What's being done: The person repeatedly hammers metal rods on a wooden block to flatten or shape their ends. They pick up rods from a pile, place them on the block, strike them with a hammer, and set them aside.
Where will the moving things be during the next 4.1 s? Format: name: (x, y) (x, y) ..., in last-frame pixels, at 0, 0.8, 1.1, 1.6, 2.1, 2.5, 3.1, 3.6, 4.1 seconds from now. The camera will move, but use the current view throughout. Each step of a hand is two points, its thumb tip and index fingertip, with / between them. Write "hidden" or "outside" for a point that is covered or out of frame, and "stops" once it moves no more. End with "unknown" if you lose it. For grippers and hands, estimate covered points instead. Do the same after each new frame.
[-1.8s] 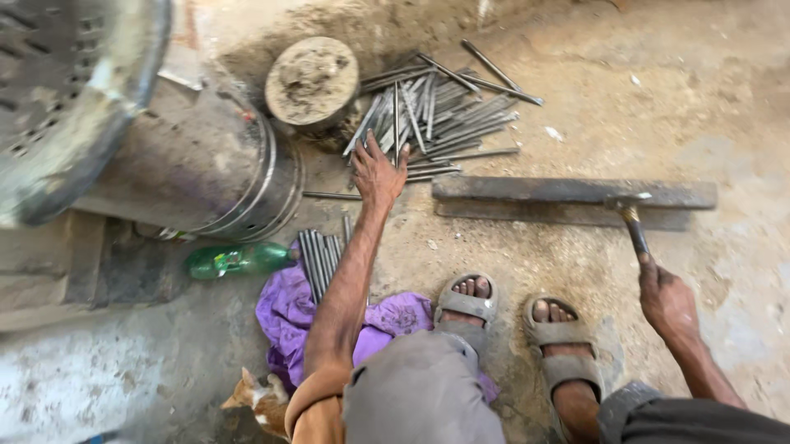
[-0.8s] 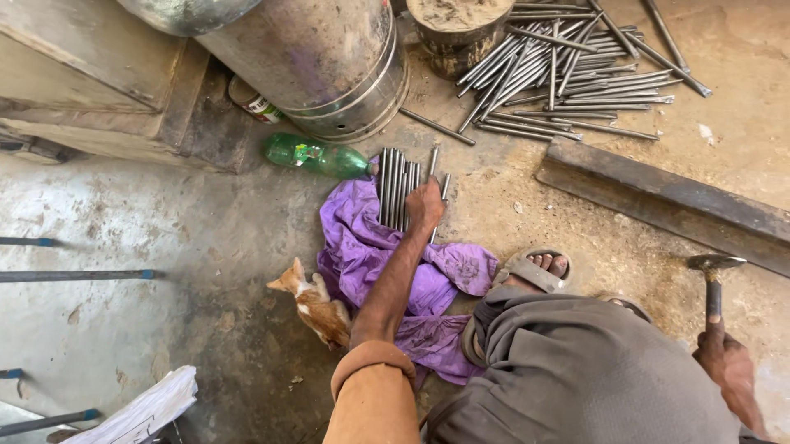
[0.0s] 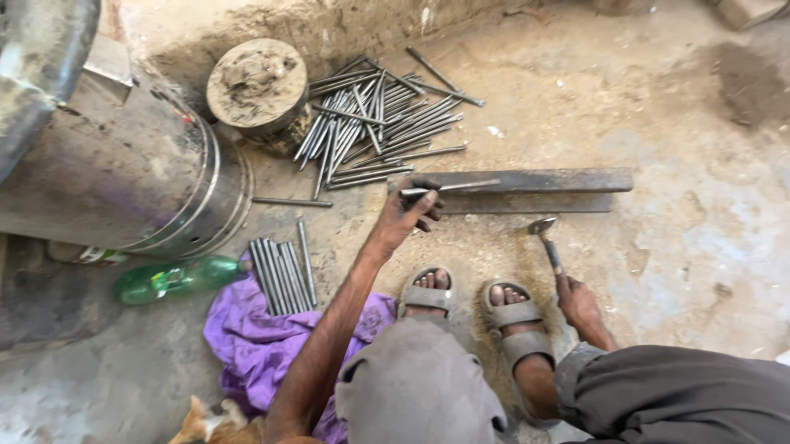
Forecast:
hammer with dark handle: (551, 250) (549, 249) (553, 238) (647, 153) (644, 147) (559, 195) (556, 188) (740, 141) (655, 122)
steel rod: (452, 187) (476, 206) (476, 202) (474, 207) stops
left hand: (431, 197)/(435, 193) (459, 222)/(458, 229) (456, 222)/(449, 225) (449, 226)/(443, 225) (451, 227)/(444, 229) (455, 231)/(452, 224) (463, 227)/(448, 231) stops
right hand: (558, 268)/(560, 288) (560, 269)/(563, 292) (568, 260)/(567, 282) (609, 202)/(595, 214) (595, 193)/(585, 214) (571, 218)/(574, 237) (568, 218)/(557, 230) (693, 194)/(649, 189) (612, 181)/(612, 188)

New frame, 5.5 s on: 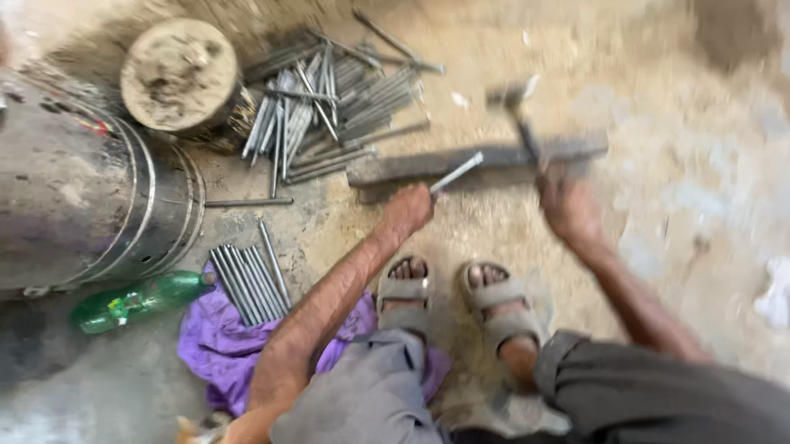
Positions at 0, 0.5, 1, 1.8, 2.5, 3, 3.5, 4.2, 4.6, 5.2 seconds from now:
hammer with dark handle: (525, 130) (520, 143) (507, 174) (513, 165) (559, 131) (527, 178) (525, 185) (523, 161) (541, 174) (510, 169)
left hand: (431, 187)/(422, 192) (436, 201)/(429, 201) (434, 200)/(427, 200) (422, 194)/(423, 182) (418, 198)/(418, 193) (429, 206)/(425, 202) (443, 210)/(430, 206) (427, 199)/(426, 194) (439, 200)/(431, 194) (428, 198)/(435, 178)
right hand: (544, 167)/(544, 189) (543, 169)/(548, 187) (527, 203)/(535, 221) (529, 182)/(538, 205) (576, 172)/(564, 197) (541, 200)/(542, 217) (534, 202)/(531, 222) (532, 193)/(535, 208) (553, 196)/(554, 219) (524, 190)/(532, 209)

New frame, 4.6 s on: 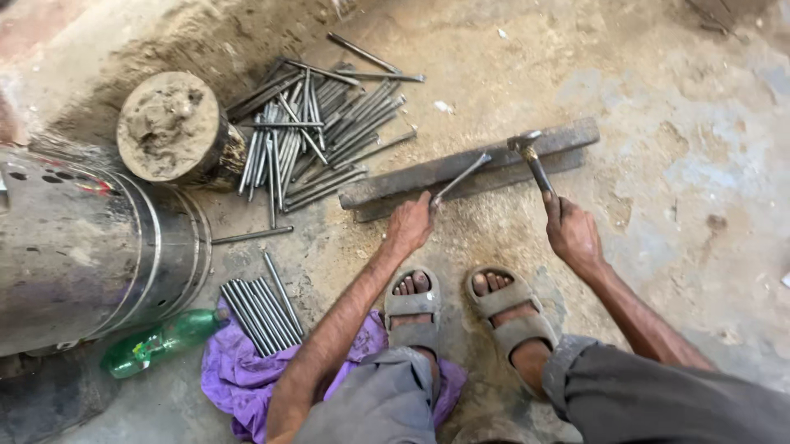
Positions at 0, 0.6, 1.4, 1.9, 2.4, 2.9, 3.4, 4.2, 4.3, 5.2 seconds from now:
hammer with dark handle: (536, 168) (502, 168) (555, 174) (555, 172) (559, 170) (564, 164) (564, 169) (552, 176) stops
steel rod: (459, 179) (458, 175) (436, 199) (318, 129) (272, 104) stops
steel rod: (283, 294) (283, 294) (283, 294) (283, 294) (283, 294) (270, 280) (314, 250) (396, 176) (369, 198) (304, 158)
left hand: (436, 207)/(429, 201) (426, 205)/(430, 185) (422, 223)/(431, 239) (327, 153)/(290, 161) (303, 315)/(277, 314) (304, 299)/(292, 297) (324, 281)/(335, 276) (357, 220)/(354, 201) (310, 193)/(308, 183) (278, 140)/(295, 133)
right hand: (550, 189)/(556, 212) (519, 188)/(531, 206) (567, 199)/(571, 220) (564, 198)/(568, 216) (566, 197)/(572, 223) (569, 189)/(578, 219) (567, 189)/(575, 222) (559, 198)/(560, 219) (559, 199)/(559, 223) (558, 204)/(561, 229)

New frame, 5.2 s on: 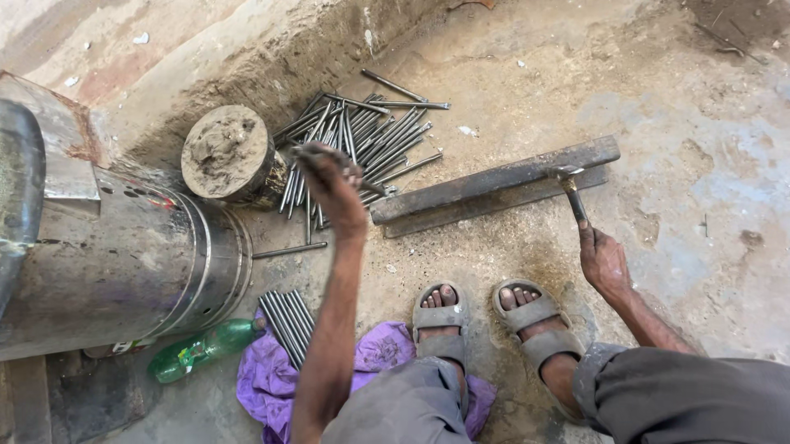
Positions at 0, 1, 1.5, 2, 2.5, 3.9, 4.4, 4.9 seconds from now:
hammer with dark handle: (575, 201) (558, 173) (526, 194) (528, 190) (526, 181) (555, 166) (534, 185) (524, 193)
steel rod: (346, 174) (472, 208) (472, 207) (475, 207) (475, 207) (475, 202) (472, 203) (469, 207)
left hand: (322, 161)/(335, 156) (455, 238)/(446, 237) (459, 237)/(453, 243) (460, 231)/(455, 242) (461, 237)/(457, 240) (447, 231)/(444, 232) (443, 231)/(441, 233) (444, 229)/(442, 218)
right hand: (583, 223)/(588, 248) (581, 202)/(582, 226) (538, 198)/(548, 213) (553, 198)/(558, 207) (539, 199)/(551, 229) (570, 202)/(559, 199) (551, 201)/(553, 224) (543, 200)/(551, 221)

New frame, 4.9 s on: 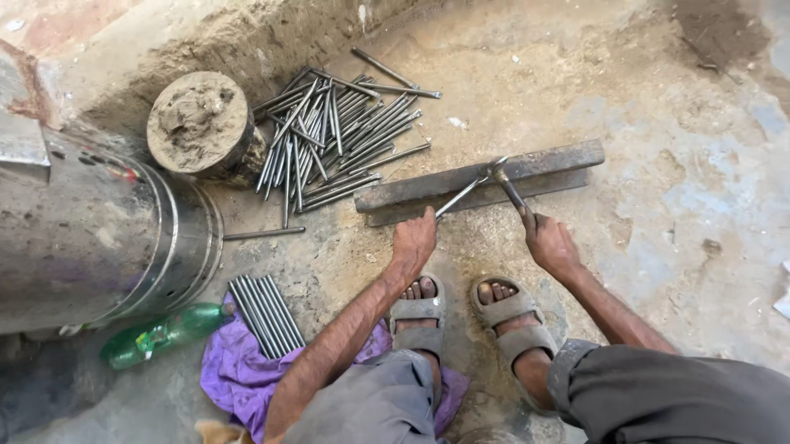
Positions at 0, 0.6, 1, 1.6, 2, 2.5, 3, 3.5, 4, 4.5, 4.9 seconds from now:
hammer with dark handle: (510, 190) (516, 194) (511, 198) (513, 199) (523, 141) (524, 184) (523, 198) (520, 201) (521, 179) (520, 168) (520, 184)
steel rod: (456, 200) (448, 234) (459, 213) (456, 207) (457, 204) (457, 198) (424, 247) (468, 202) (460, 193) stops
left hand: (426, 220)/(425, 208) (430, 249)/(424, 244) (439, 246)/(438, 243) (433, 225)/(431, 234) (436, 219)/(431, 235) (429, 217)/(425, 225) (414, 243)/(421, 261) (437, 224)/(427, 231) (434, 224)/(427, 214) (428, 225)/(431, 210) (430, 219)/(432, 213)
right hand: (528, 198)/(533, 219) (528, 213)/(531, 232) (524, 220)/(528, 243) (528, 222)/(530, 246) (558, 182)/(552, 213) (545, 209)/(550, 230) (534, 217)/(536, 237) (531, 220)/(530, 237) (539, 208)/(539, 232) (539, 201)/(540, 221) (537, 202)/(541, 221)

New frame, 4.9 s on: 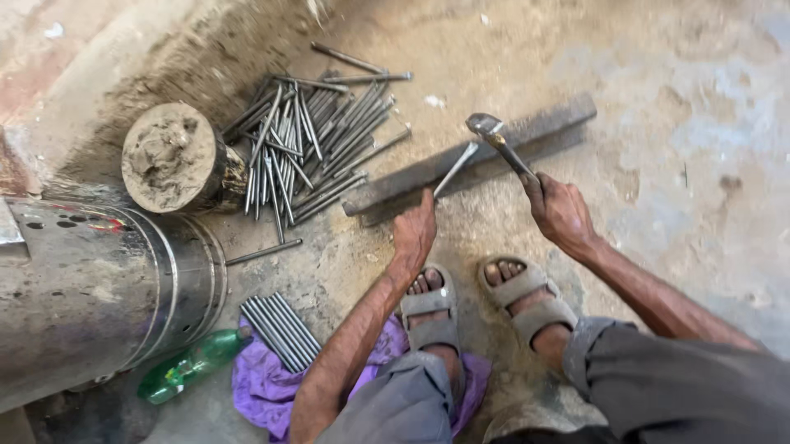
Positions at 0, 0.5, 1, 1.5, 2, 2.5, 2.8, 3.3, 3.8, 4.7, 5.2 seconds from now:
hammer with dark handle: (509, 153) (528, 157) (491, 159) (501, 143) (498, 158) (532, 170) (531, 184) (556, 227) (555, 219) (551, 231) (549, 235)
steel rod: (454, 170) (450, 175) (449, 177) (451, 175) (450, 170) (331, 163) (282, 152) hidden hidden hidden hidden
steel rod: hidden hidden hidden hidden hidden hidden hidden hidden (286, 301) (381, 200) (387, 163)
left hand: (425, 203)/(426, 197) (440, 199)/(441, 221) (437, 198)/(434, 221) (436, 199)/(434, 220) (436, 195)/(433, 216) (347, 186)/(322, 192) (281, 211)/(255, 216) (316, 329)/(286, 332) (299, 317)/(295, 316) (383, 207)/(387, 191) (395, 166)/(394, 157)
right hand: (528, 169)/(537, 187) (549, 180)/(561, 207) (520, 183)/(529, 203) (524, 164)/(533, 180) (518, 178)/(528, 190) (548, 191)/(556, 210) (544, 205)/(558, 226) (564, 243)/(576, 247) (562, 237)/(565, 231) (554, 245)/(562, 248) (558, 251)/(564, 260)

